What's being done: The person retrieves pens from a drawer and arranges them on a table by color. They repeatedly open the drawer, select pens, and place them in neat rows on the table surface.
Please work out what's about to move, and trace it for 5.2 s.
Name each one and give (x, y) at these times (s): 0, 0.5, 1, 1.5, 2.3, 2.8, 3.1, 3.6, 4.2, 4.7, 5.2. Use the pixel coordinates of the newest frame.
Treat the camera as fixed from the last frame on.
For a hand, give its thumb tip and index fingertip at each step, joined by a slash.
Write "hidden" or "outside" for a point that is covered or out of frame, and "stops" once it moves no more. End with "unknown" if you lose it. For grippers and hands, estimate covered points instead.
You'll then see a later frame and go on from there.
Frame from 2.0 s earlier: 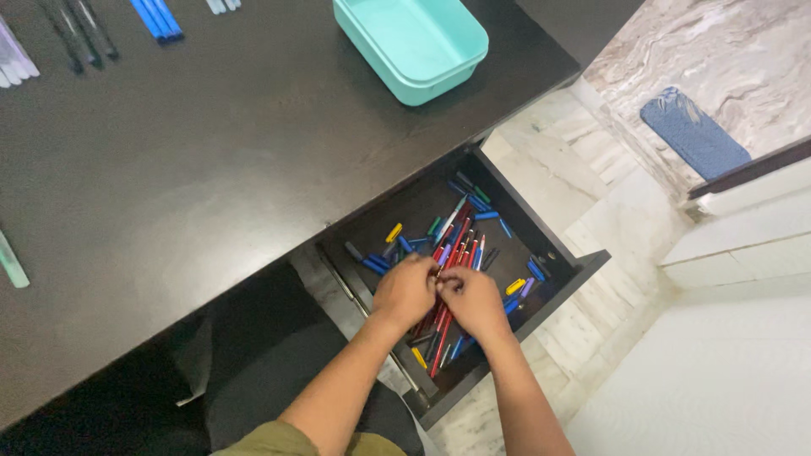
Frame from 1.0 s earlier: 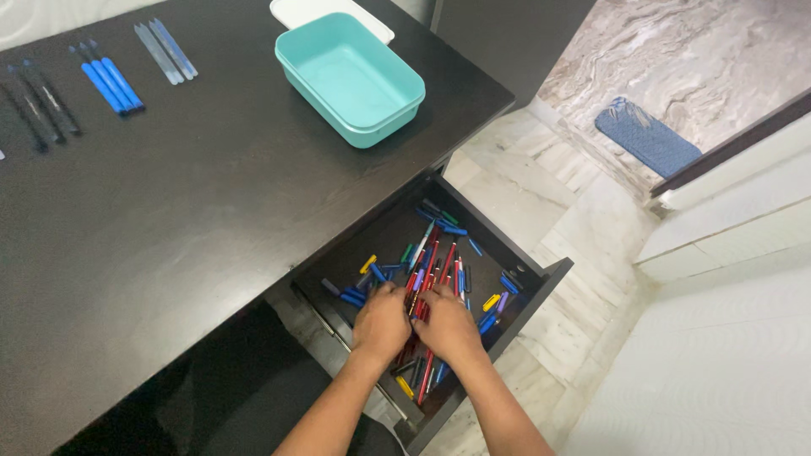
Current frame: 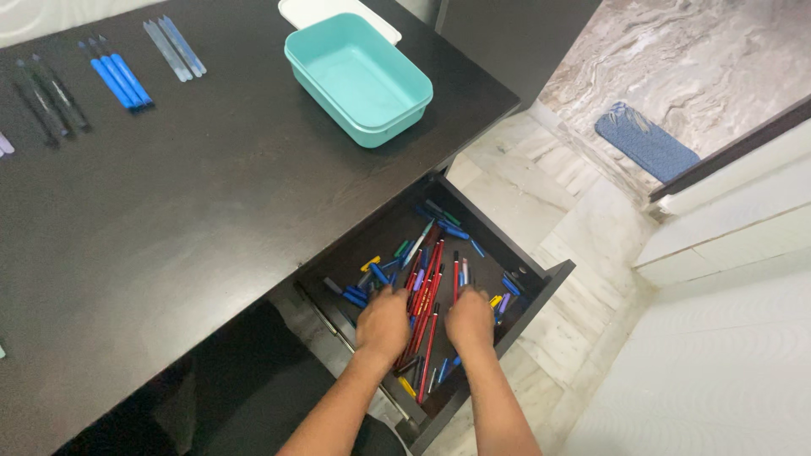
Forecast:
pink pen with red tip: (465, 272) (465, 272) (436, 319) (439, 322) (441, 270) (324, 224) outside outside outside outside outside
bunch of red pencils: (423, 304) (423, 304) (415, 295) (413, 290) (380, 329) stops
left hand: (397, 311)/(403, 298) (410, 314)/(409, 303) (411, 313)/(410, 302) (412, 312)/(412, 297) (433, 281)/(440, 263) (369, 238)/(368, 203) (127, 270)/(130, 232) outside outside outside outside
right hand: (459, 306)/(461, 293) (434, 315)/(454, 295) (427, 317)/(442, 318) (425, 321)/(442, 320) (446, 266)/(437, 262) (382, 207)/(375, 192) (166, 241)/(143, 217) outside outside outside outside

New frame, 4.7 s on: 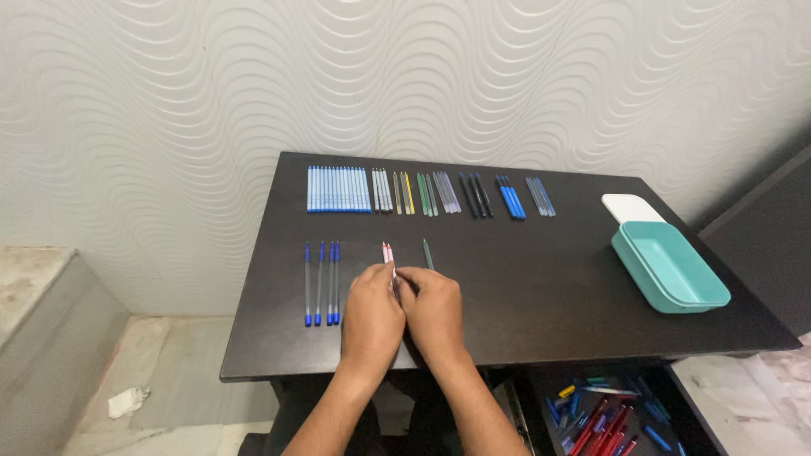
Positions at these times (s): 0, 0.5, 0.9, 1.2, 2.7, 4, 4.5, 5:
green pen: (428, 255) (428, 255) (423, 260) (427, 243) (410, 163) (416, 145) stops
bunch of translucent purple pens: (446, 193) (446, 193) (446, 193) (446, 193) (446, 193) (434, 170) stops
left hand: (392, 280)/(394, 264) (392, 282)/(394, 261) (408, 290)/(412, 263) (422, 273)/(428, 252) (402, 198)/(411, 191) (418, 206)/(416, 189) (423, 205)/(423, 194) (422, 205)/(422, 194)
right hand: (398, 278)/(397, 269) (396, 277)/(395, 269) (416, 276)/(419, 270) (429, 261)/(434, 255) (420, 199)/(424, 194) (431, 180)/(433, 175) (432, 201)/(431, 193) (434, 197)/(433, 191)

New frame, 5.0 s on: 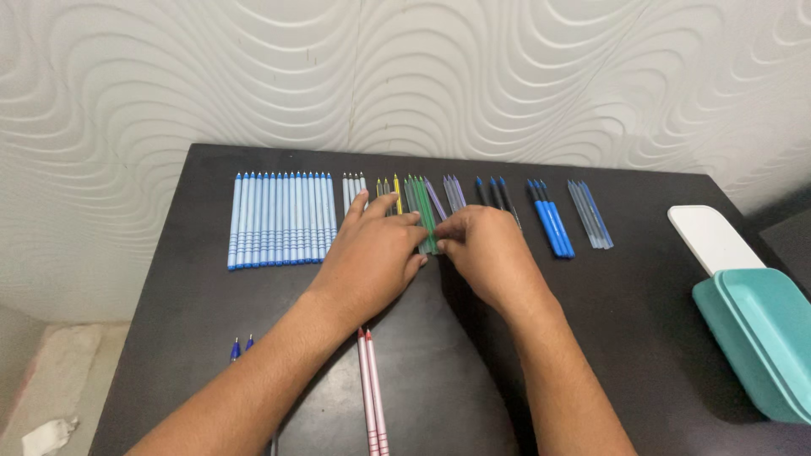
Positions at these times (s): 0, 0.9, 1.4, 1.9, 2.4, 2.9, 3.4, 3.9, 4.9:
bunch of translucent purple pens: (447, 198) (452, 205) (454, 215) (455, 211) stops
left hand: (422, 261)/(422, 238) (420, 262)/(423, 233) (411, 264)/(413, 232) (406, 264)/(404, 224) (401, 263)/(398, 211) (393, 262)/(386, 233) (392, 261)/(385, 231) (445, 274)/(444, 217) outside
right hand: (442, 244)/(439, 230) (450, 222)/(462, 208) (478, 230)/(471, 204) (459, 258)/(447, 227) (456, 253)/(448, 222) (413, 257)/(405, 239) (405, 258)/(402, 244) (455, 267)/(450, 251) outside

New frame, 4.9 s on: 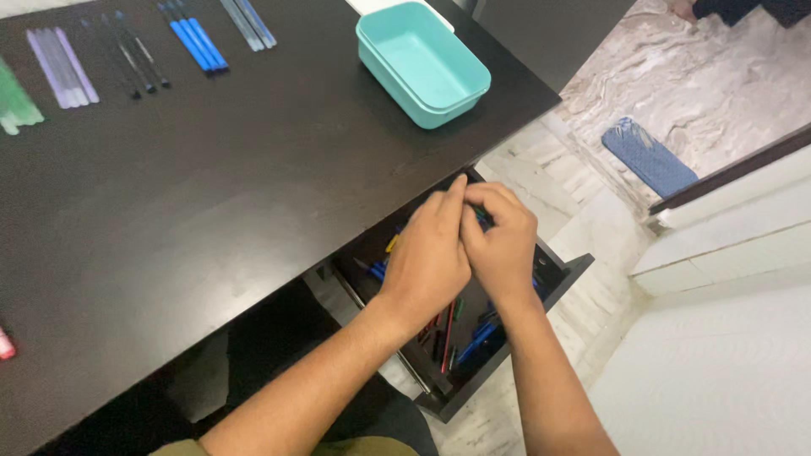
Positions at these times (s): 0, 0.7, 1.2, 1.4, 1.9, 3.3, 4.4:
pink pen with red tip: outside outside outside outside outside outside (282, 68)
pink pen with red tip: (5, 345) (5, 345) (5, 345) (5, 345) (5, 345) outside (267, 65)
bunch of red pencils: (445, 336) (447, 269) (455, 258) (417, 301) stops
left hand: (458, 226)/(460, 177) (435, 292)/(433, 284) (437, 297)/(438, 267) (438, 290)/(443, 265) (446, 241)/(449, 200) outside (288, 119)/(292, 109)
right hand: (465, 205)/(465, 194) (445, 292)/(437, 283) (442, 295)/(442, 286) (447, 291)/(446, 282) (449, 227)/(445, 213) outside (297, 116)/(274, 84)

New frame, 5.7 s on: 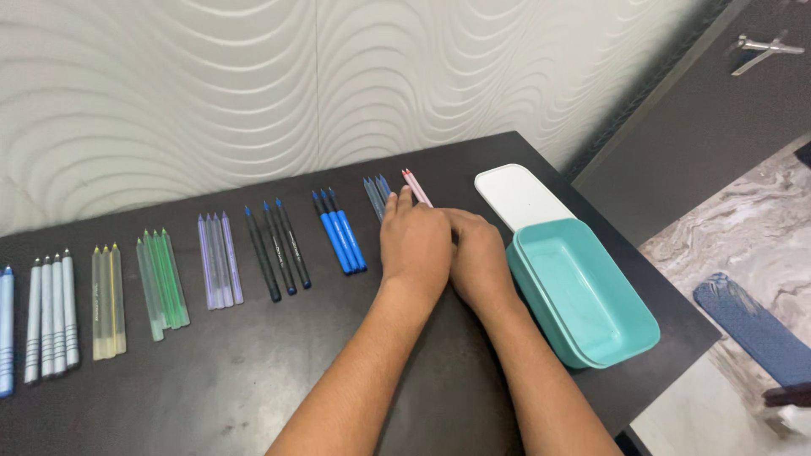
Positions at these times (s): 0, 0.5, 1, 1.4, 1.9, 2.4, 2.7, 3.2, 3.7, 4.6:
left hand: (440, 231)/(429, 221) (436, 232)/(427, 209) (434, 292)/(436, 257) outside/(424, 389) outside outside outside unknown
right hand: (434, 234)/(430, 214) (435, 235)/(432, 214) (445, 282)/(442, 272) (433, 382)/(429, 335) outside/(372, 430) outside outside outside unknown

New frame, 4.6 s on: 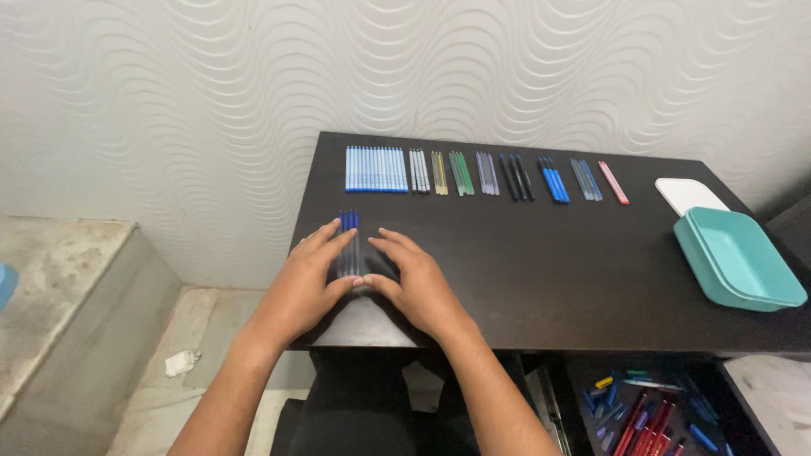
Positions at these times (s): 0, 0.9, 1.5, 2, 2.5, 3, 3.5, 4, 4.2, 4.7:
bunch of clear pens with blue ends: (348, 248) (314, 258) stops
red pen: hidden hidden hidden hidden hidden hidden (671, 443) (733, 423) (739, 400) (521, 260)
bunch of red pencils: (646, 427) (646, 427) (646, 427) outside outside outside outside stops
left hand: (361, 281)/(355, 228) (663, 342)/(681, 312) (677, 454)/(679, 453) outside/(642, 453) (633, 452)/(633, 450) (641, 455)/(638, 441) (671, 434)/(672, 407) (743, 421)/(737, 413) (762, 384)/(751, 376) (520, 237)/(512, 233)
right hand: (366, 281)/(373, 239) (679, 336)/(685, 320) outside/(686, 440) outside/(661, 455) outside outside/(680, 447) (673, 452)/(677, 438) (716, 438)/(714, 433) (718, 427)/(716, 417) (526, 285)/(523, 279)

